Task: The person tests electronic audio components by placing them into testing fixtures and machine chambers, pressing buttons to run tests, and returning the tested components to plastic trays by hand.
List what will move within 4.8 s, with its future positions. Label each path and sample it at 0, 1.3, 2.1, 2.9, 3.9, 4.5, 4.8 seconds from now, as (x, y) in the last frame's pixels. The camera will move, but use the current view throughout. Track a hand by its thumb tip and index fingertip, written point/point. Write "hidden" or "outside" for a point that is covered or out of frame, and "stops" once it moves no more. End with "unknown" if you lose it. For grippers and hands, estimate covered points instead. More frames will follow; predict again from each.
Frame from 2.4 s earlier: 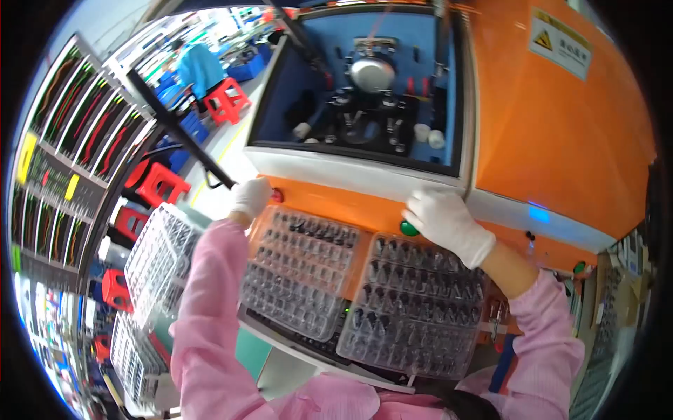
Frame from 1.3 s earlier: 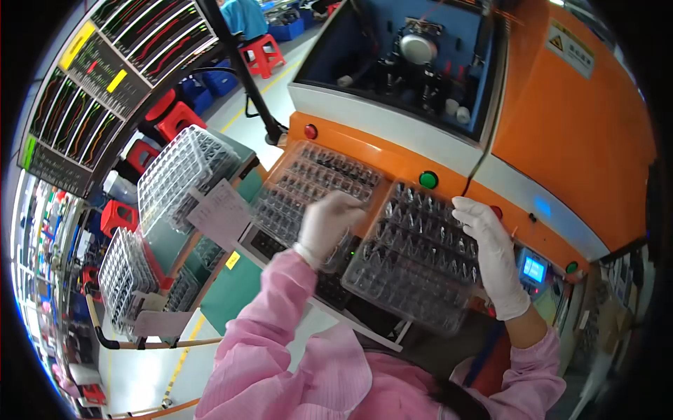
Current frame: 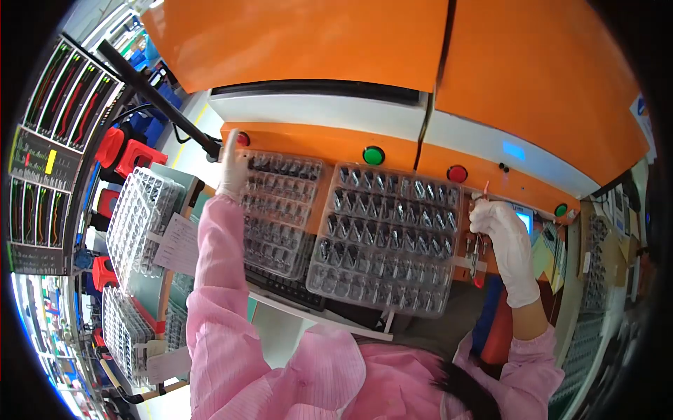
small black earbud: hidden (357, 246) (409, 251) (425, 241) (413, 252) (416, 241) (452, 225)
left hand: (242, 154)/(236, 131) (358, 254)/(357, 241) (409, 247)/(409, 239) (424, 239)/(428, 230) (412, 247)/(420, 243) (419, 242)/(419, 229) (473, 222)/(484, 213)
right hand: (502, 208)/(481, 214) (499, 210)/(501, 200) (484, 287)/(488, 274) (481, 273)/(488, 267) (484, 262)/(491, 265) (489, 277)/(494, 280) (493, 212)/(499, 207)

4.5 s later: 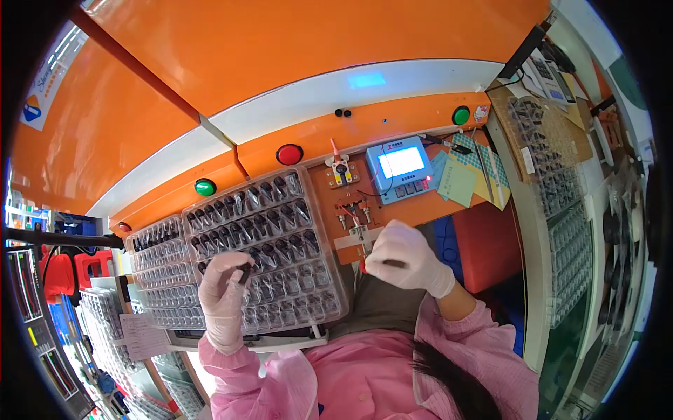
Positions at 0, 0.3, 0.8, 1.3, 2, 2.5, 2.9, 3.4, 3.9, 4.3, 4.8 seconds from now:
small black earbud: (244, 272) (285, 228) (344, 168) (343, 169) (342, 168) (342, 168) (342, 168) (343, 169) (320, 180) (295, 192) (269, 224)
small black earbud: (342, 169) (346, 170) (402, 198) (347, 237) (366, 222) (368, 244) (366, 220) (363, 196) (374, 265) (393, 214) (368, 223)
left hand: (247, 272)/(242, 257) (299, 217)/(304, 201) (340, 173)/(340, 163) (342, 172)/(339, 164) (339, 172)/(336, 167) (341, 171)/(336, 166) (340, 172)/(336, 167) (339, 171)/(336, 166) (340, 172)/(339, 163) (289, 198)/(300, 182) (265, 238)/(270, 214)
right hand: (367, 260)/(376, 261) (348, 175)/(351, 166) (402, 204)/(409, 192) (349, 242)/(348, 229) (368, 214)/(362, 209) (374, 235)/(362, 229) (372, 209)/(360, 208) (369, 192)/(358, 192) (380, 253)/(372, 245) (400, 216)/(388, 199) (375, 227)/(364, 206)

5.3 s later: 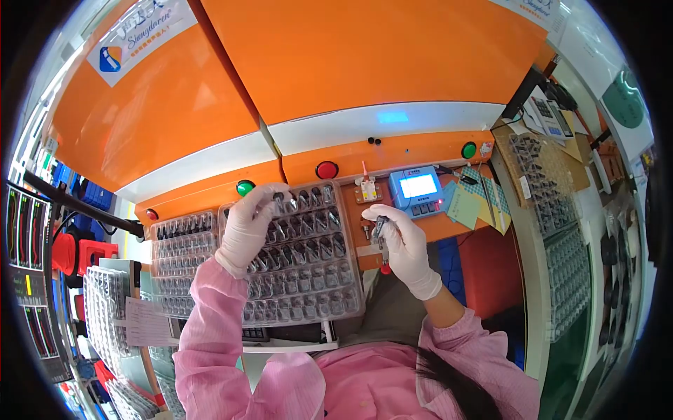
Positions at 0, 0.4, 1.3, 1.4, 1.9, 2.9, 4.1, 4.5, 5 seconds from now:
small black earbud: (279, 199) (278, 179) (289, 159) (289, 158) (290, 157) (288, 156) hidden (289, 156) (290, 156)
small black earbud: (379, 227) (408, 211) (411, 213) (412, 214) (415, 214) (413, 216) (410, 216) (414, 211) (414, 211)
left hand: (276, 210)/(285, 195) (270, 186)/(278, 173) (283, 164)/(290, 154) stops
right hand: (386, 225)/(376, 210) (408, 218)/(404, 205) (415, 214)/(411, 204) (418, 215)/(414, 205) (422, 215)/(416, 208) (419, 217)/(414, 209) (415, 217)/(414, 208) stops

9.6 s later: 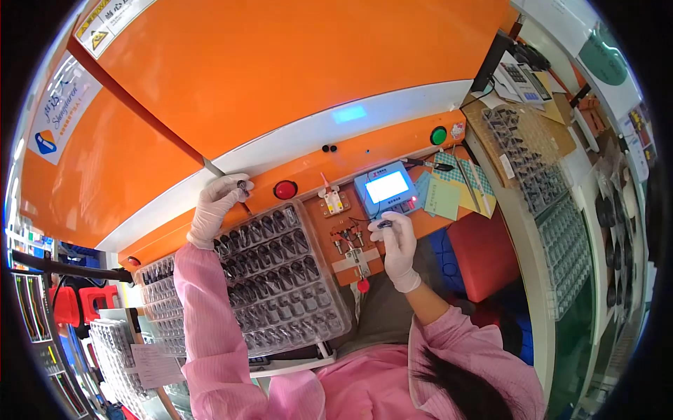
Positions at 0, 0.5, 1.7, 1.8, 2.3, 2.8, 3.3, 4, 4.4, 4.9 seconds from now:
small black earbud: (244, 187) (244, 187) (310, 162) (324, 140) (301, 83) (295, 81) (294, 83) (297, 84) (301, 71) (305, 49)
small black earbud: (384, 224) (383, 224) (378, 113) (371, 101) hidden hidden hidden (364, 30) stops
left hand: (239, 192)/(245, 178) (239, 192)/(244, 178) (301, 169)/(303, 153) (318, 150)/(321, 135) (298, 94)/(298, 82) (294, 91)/(301, 79) (295, 91)/(298, 81) (293, 90)/(299, 80) (300, 74)/(306, 64) (337, 19)/(340, 22)
right hand: (386, 228)/(385, 216) (385, 229)/(383, 216) (384, 116)/(378, 105) (379, 104)/(375, 91) (394, 45)/(398, 34) (361, 19)/(365, 22) (362, 19)/(369, 24) (361, 24)/(375, 22) (384, 14)/(385, 19) (394, 10)/(389, 17)

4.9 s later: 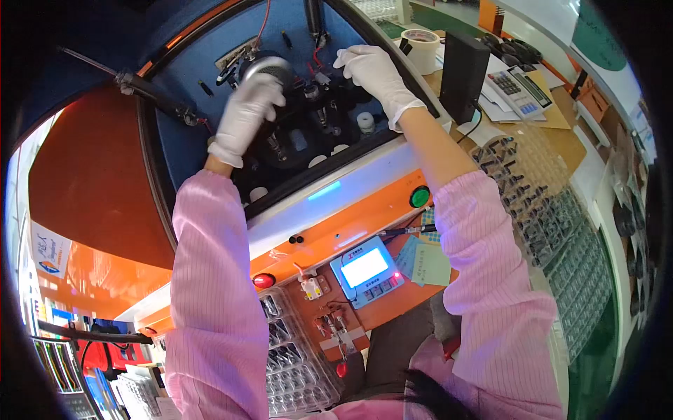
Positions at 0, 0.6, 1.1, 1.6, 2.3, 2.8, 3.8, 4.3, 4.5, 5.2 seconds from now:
small black earbud: (242, 144) (249, 111) (255, 123) (256, 122) hidden hidden hidden hidden hidden hidden
left hand: (270, 93)/(276, 94) (247, 122)/(246, 115) (252, 116)/(250, 111) (251, 111)/(239, 113) (254, 280)/(249, 276) (292, 375)/(277, 356) (167, 372)/(163, 370) (154, 353)/(151, 347) (157, 357)/(149, 347) (199, 386)/(196, 381)
right hand: (338, 55)/(336, 65) (339, 52)/(337, 64) (336, 54)/(334, 66) (338, 58)/(334, 68) (427, 191)/(430, 191) (248, 364)/(240, 335) (291, 369)/(283, 357) (299, 369)/(292, 361) (301, 368)/(293, 362) (295, 361)/(286, 358)

